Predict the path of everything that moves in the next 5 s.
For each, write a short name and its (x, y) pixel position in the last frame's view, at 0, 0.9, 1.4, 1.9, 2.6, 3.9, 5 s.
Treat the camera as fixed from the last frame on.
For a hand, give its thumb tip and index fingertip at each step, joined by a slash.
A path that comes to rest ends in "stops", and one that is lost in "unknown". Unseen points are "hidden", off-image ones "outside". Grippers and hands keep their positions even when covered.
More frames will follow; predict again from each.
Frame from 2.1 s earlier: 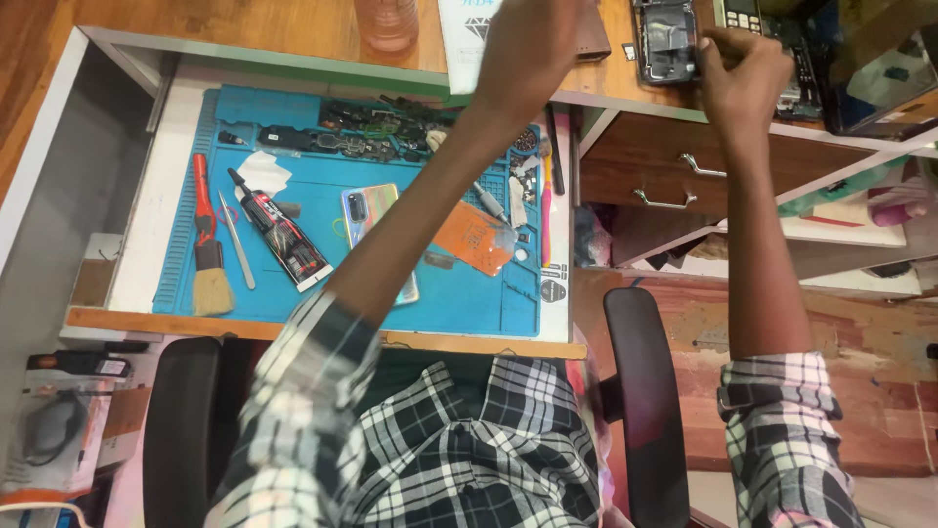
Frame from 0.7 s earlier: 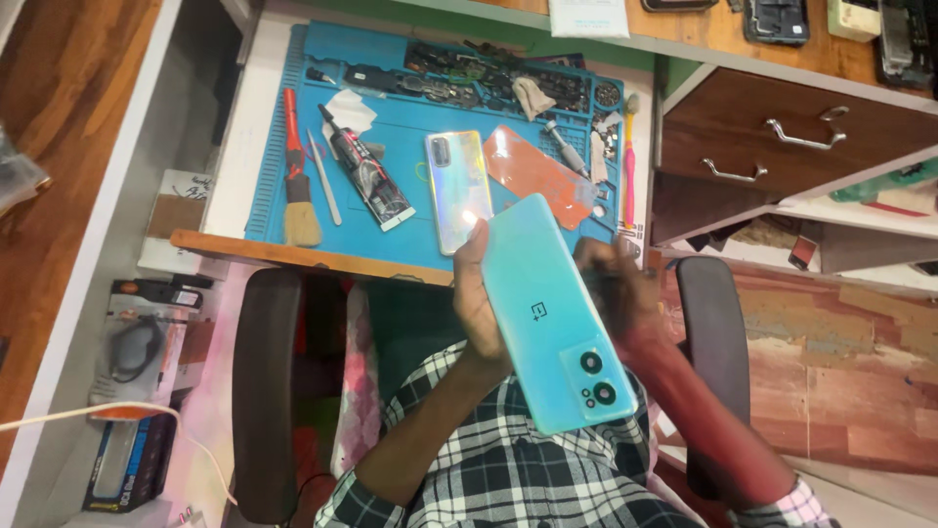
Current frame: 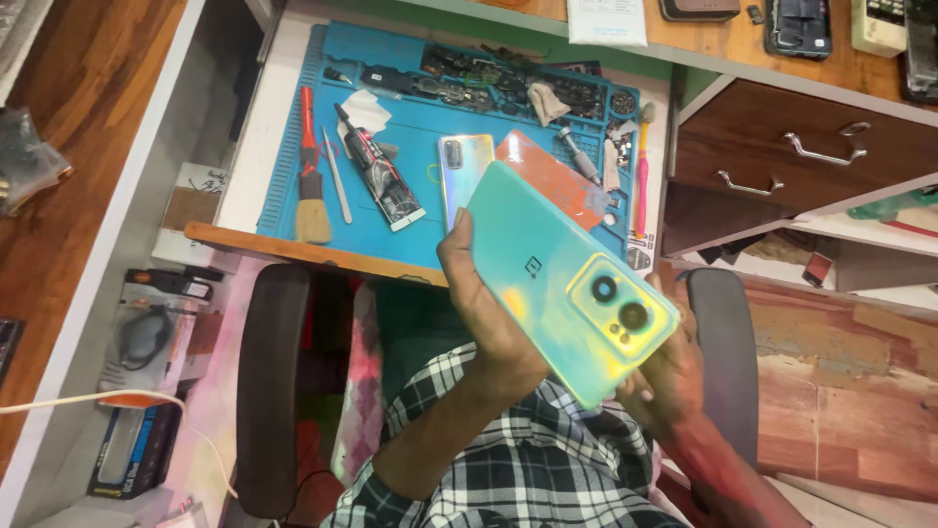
turquoise OnePlus phone: (564, 285) (556, 308) (461, 255) (526, 214) (499, 263) stops
black marker pen: hidden hidden (625, 288) (661, 290) (610, 309) (536, 303) (541, 299)
left hand: (459, 220)/(517, 211) (474, 250)/(531, 236) (354, 231)/(383, 178) (455, 224)/(445, 205) (472, 261)/(485, 266) (477, 270)/(482, 273) (477, 272)/(485, 269)
right hand: (666, 309)/(625, 302) (577, 360)/(575, 329) (599, 294)/(602, 257) (608, 254)/(662, 257) (563, 265)/(554, 241) (491, 278)/(505, 259) (496, 275)/(504, 259)

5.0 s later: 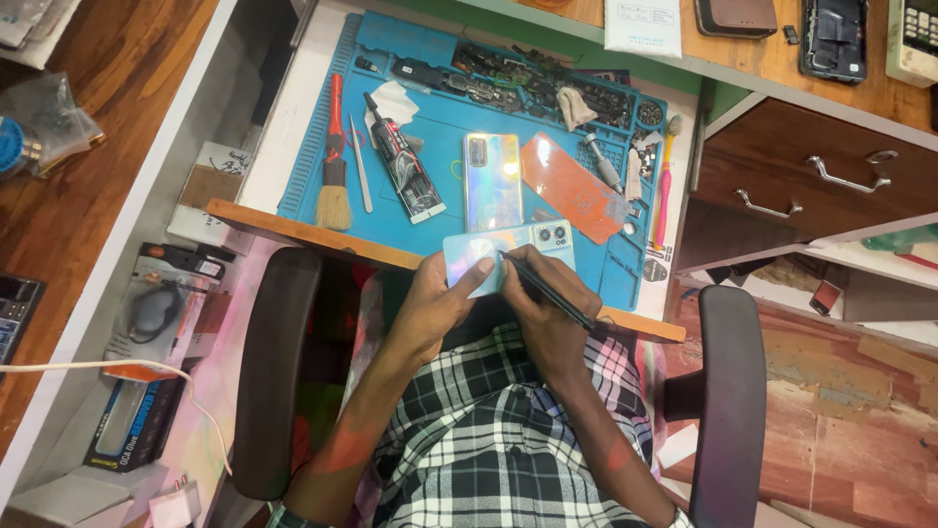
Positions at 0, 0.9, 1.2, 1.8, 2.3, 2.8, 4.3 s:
turquoise OnePlus phone: (510, 257) (511, 258) (513, 247) (496, 148) (543, 171) (599, 185) (568, 169)
black marker pen: (550, 292) (563, 290) (649, 300) (596, 323) (588, 316) (591, 314) (687, 154)
left hand: (487, 261)/(494, 259) (488, 262)/(495, 258) (475, 252)/(487, 257) (449, 193)/(468, 201) (483, 216)/(497, 218) (531, 227)/(573, 222) (557, 225)/(522, 160)
right hand: (505, 265)/(515, 249) (514, 266)/(520, 252) (614, 265)/(610, 241) (608, 288)/(576, 299) (613, 286)/(561, 316) (597, 283)/(567, 327) (714, 163)/(714, 122)

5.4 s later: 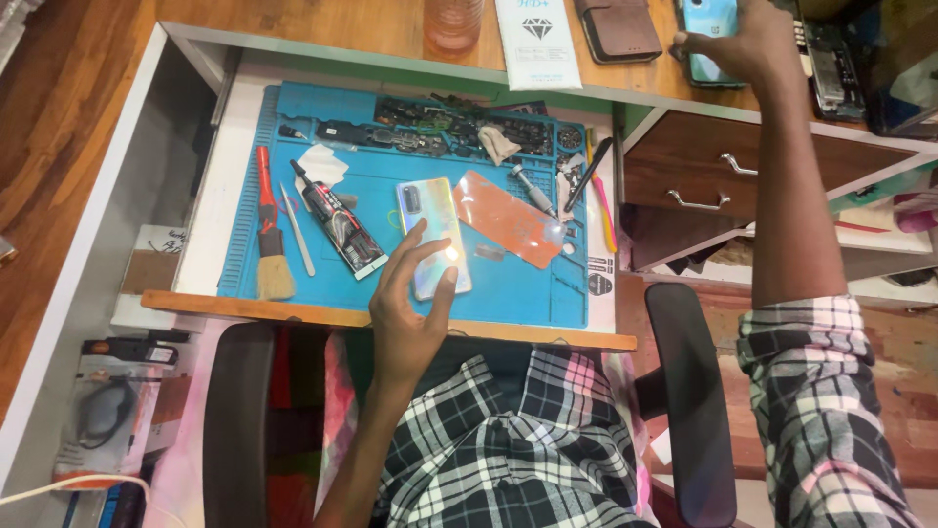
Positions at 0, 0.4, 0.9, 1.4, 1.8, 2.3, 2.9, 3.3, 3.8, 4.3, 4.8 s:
turquoise OnePlus phone: (714, 29) (701, 65) stops
iridescent silver phone: (434, 238) (434, 236) (431, 229) (446, 223) (436, 245) (436, 249) (436, 264) (439, 273) (439, 330) (442, 342) (442, 301)
orange plastic sheet: (509, 219) (509, 219) (497, 227) (519, 240) (503, 262) (490, 267) (496, 269) (509, 281) (530, 363) (514, 378) (502, 345)
left hand: (451, 272)/(443, 246) (477, 269)/(411, 209) (478, 271)/(395, 185) (470, 248)/(402, 170) (438, 192)/(418, 208) (453, 201)/(434, 214) (455, 215)/(444, 231) (467, 252)/(442, 260) (464, 358)/(427, 348) (485, 367)/(415, 270) (468, 312)/(460, 229)
right hand: (686, 46)/outside (524, 207)/(527, 186) (512, 255)/(517, 196) (497, 203)/(512, 191) (487, 240)/(482, 225) (480, 241)/(477, 229) (480, 238)/(474, 223) (530, 227)/(506, 217) (506, 225)/(480, 220) (485, 300)/(467, 277) (511, 358)/(485, 286)

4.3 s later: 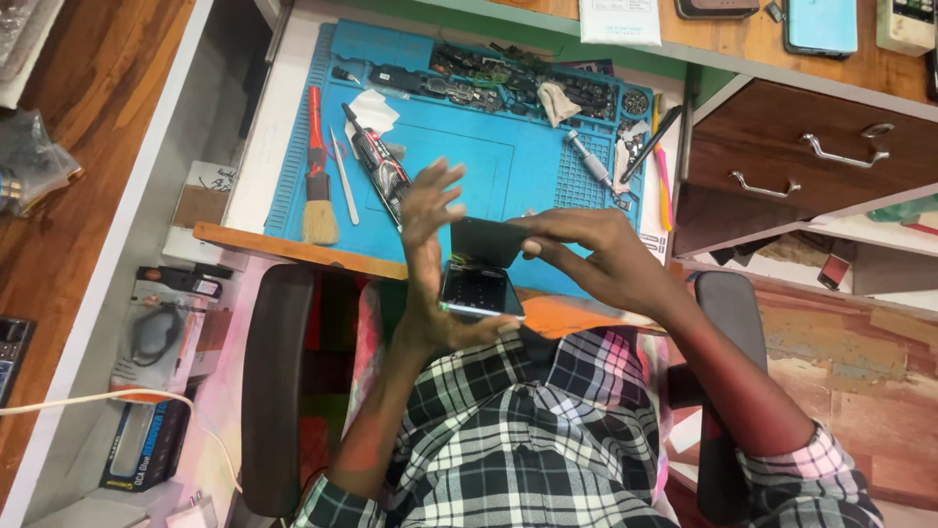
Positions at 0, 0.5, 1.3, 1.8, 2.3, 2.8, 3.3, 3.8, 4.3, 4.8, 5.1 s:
iridescent silver phone: (481, 287) (485, 246) (496, 293) (514, 251) (535, 224) (525, 203) (520, 207) (523, 213) (522, 212) (513, 214) (513, 214)
orange plastic sheet: (572, 315) (556, 289) (572, 321) (575, 289) (603, 272) (595, 231) (607, 218) (598, 223) (598, 223) (591, 220) (605, 210)
left hand: (524, 316)/(464, 208) (510, 261)/(510, 176) (524, 312)/(508, 212) (529, 272)/(548, 216) (558, 234)/(592, 196) (560, 207)/(587, 175) (525, 198)/(578, 167) (531, 177)/(574, 200) (544, 180)/(569, 202) (537, 183)/(559, 213) (536, 175)/(557, 204)
right hand: (526, 253)/(510, 228) (553, 309)/(529, 238) (536, 298)/(497, 242) (567, 333)/(540, 249) (595, 231)/(591, 220) (571, 194)/(581, 187) (592, 168)/(594, 152) (585, 185)/(591, 177) (578, 193)/(585, 180) (567, 195)/(571, 183) (577, 180)/(573, 167)

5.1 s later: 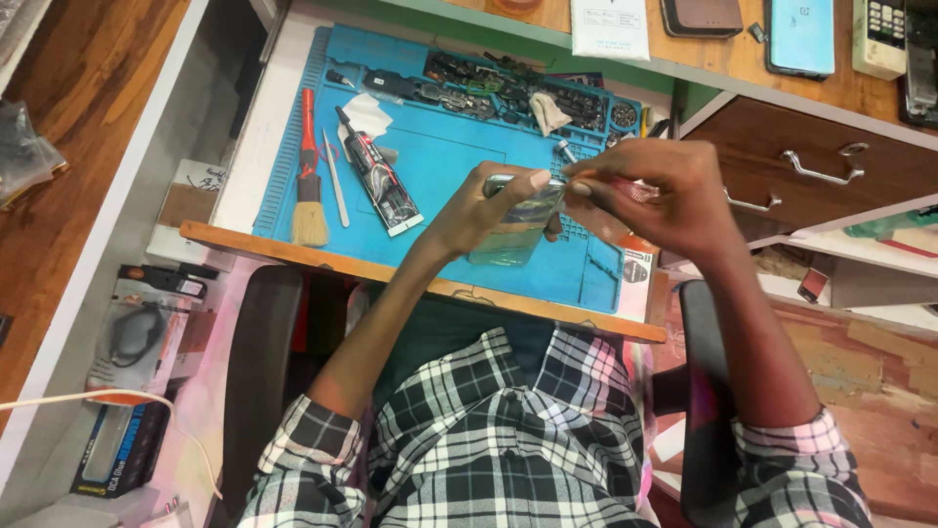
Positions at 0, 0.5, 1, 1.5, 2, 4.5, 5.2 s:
orange plastic sheet: (608, 216) (615, 226) (610, 225) (609, 224) (613, 215) (551, 106) (548, 119)
orange-tinted plastic bottle: (516, 6) (516, 6) (516, 6) (516, 6) (516, 6) hidden (632, 69)
left hand: (542, 179)/(560, 209) (560, 186)/(575, 209) (557, 187)/(577, 207) (555, 183)/(574, 204) (553, 183)/(577, 200) (447, 122)/(514, 125) (453, 128)/(524, 141)

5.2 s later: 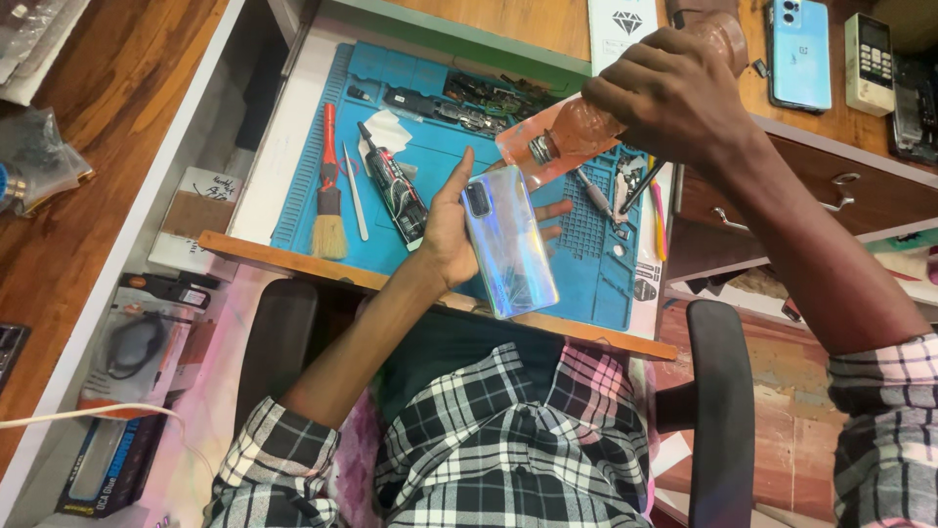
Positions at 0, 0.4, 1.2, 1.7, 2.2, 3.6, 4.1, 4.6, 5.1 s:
iridescent silver phone: (510, 242) (508, 243) (507, 250) (500, 257) (496, 268) (497, 307) stops
orange plastic sheet: (554, 141) (553, 141) (550, 152) (552, 159) (552, 168) (585, 241) (596, 247) (586, 251) (589, 255)
orange-tinted plastic bottle: (638, 97) (635, 98) (619, 95) (589, 22) (533, 4) hidden hidden hidden hidden
left hand: (461, 147)/(529, 161) (461, 148)/(538, 158) (453, 157)/(537, 170) (451, 163)/(528, 177) (458, 180)/(531, 192) (514, 223)/(551, 255) (520, 230)/(556, 253) (516, 220)/(550, 256) (519, 228)/(553, 256)
right hand: (611, 96)/(599, 91) (607, 94)/(597, 94) (584, 106)/(578, 92) (591, 7)/outside unknown

